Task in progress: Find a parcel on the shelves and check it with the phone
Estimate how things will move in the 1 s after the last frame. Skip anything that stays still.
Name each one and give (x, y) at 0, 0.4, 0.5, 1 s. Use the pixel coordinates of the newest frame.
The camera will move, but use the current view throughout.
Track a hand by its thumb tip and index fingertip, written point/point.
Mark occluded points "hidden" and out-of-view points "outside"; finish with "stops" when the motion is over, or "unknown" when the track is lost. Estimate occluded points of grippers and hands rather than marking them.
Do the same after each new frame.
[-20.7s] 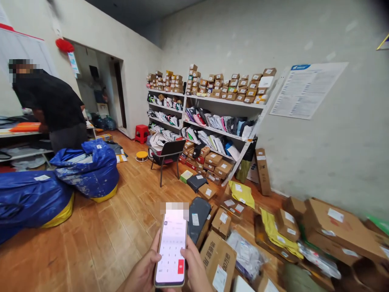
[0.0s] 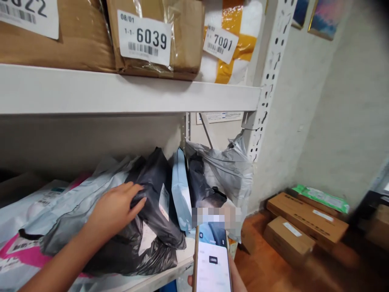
smartphone: hidden hidden (168, 251) (155, 235)
dark gray plastic mailer with white label: (156, 192) (156, 184) (155, 181) (156, 178)
left hand: (144, 198)/(142, 193) (142, 199)/(156, 189) (149, 200)/(154, 196) (142, 206)/(145, 204)

